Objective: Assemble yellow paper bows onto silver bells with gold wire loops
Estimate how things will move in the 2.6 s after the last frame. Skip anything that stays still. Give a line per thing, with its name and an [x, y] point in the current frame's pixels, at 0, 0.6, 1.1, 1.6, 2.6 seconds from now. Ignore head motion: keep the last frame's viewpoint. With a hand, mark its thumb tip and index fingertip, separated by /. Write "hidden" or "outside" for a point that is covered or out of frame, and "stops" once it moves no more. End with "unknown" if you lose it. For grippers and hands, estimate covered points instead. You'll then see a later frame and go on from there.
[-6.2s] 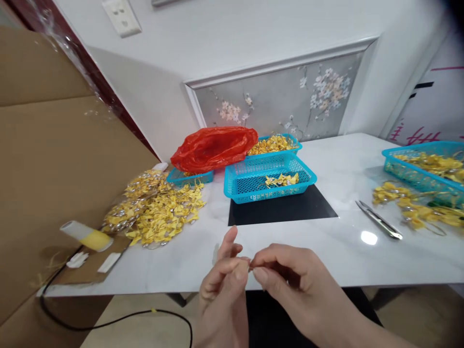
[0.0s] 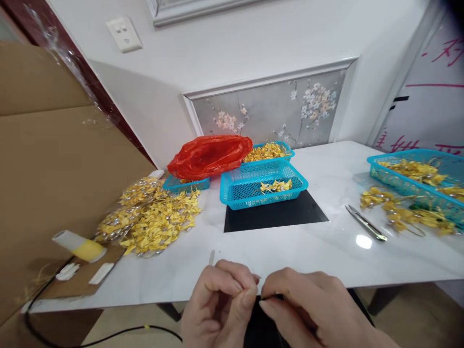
thin gold thread: [260, 298] [257, 296] [252, 287] [251, 286] [256, 304]
left hand: [251, 291]/[241, 302] [262, 300]/[249, 297] [259, 300]/[245, 297] [261, 298]/[246, 297] [236, 286]/[242, 303]
right hand: [265, 300]/[264, 312] [260, 291]/[267, 317] [257, 295]/[263, 311] [259, 298]/[264, 311] [271, 311]/[272, 334]

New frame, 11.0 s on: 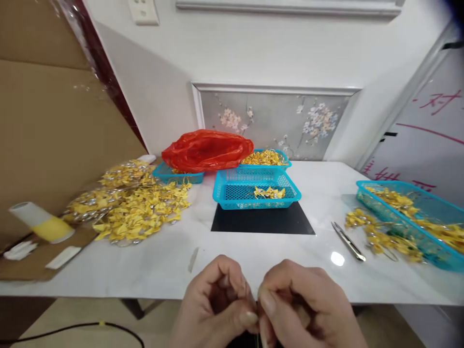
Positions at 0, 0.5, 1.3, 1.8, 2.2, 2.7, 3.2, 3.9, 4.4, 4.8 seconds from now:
thin gold thread: [257, 314] [248, 288] [248, 285] [247, 283] [246, 280] [242, 282] [237, 287] [260, 246] [279, 220] [278, 221]
left hand: [262, 307]/[246, 297] [253, 302]/[241, 294] [258, 305]/[244, 296] [250, 302]/[243, 295] [254, 300]/[245, 293] [258, 299]/[240, 286] [232, 254]/[231, 283] [249, 226]/[253, 252] [262, 237]/[262, 261] [262, 238]/[267, 254]

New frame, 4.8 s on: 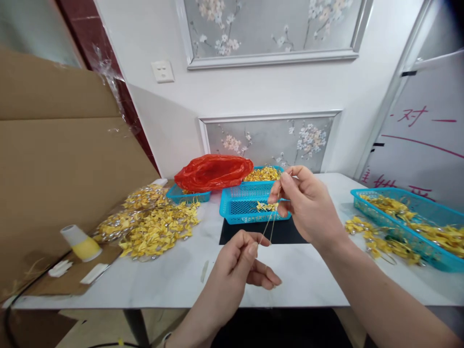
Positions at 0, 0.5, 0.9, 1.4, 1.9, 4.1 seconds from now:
thin gold thread: [270, 224] [278, 219] [284, 216] [287, 210] [302, 183] hidden
left hand: [261, 239]/[265, 251] [263, 250]/[269, 262] [262, 256]/[270, 264] [254, 254]/[259, 267] [303, 284]/[303, 301] [177, 245]/[168, 242]
right hand: [281, 172]/[285, 180] [297, 154]/[300, 159] [314, 131]/[319, 138] [330, 120]/[337, 126] [313, 80]/[326, 98] [382, 66]/[407, 63]

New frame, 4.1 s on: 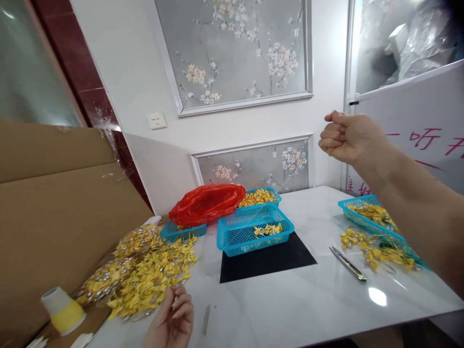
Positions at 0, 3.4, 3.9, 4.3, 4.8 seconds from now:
thin gold thread: hidden [279, 204] [278, 187] [273, 194] [283, 260]
left hand: [180, 292]/[172, 290] [287, 281]/[282, 291] [279, 275]/[276, 289] unknown

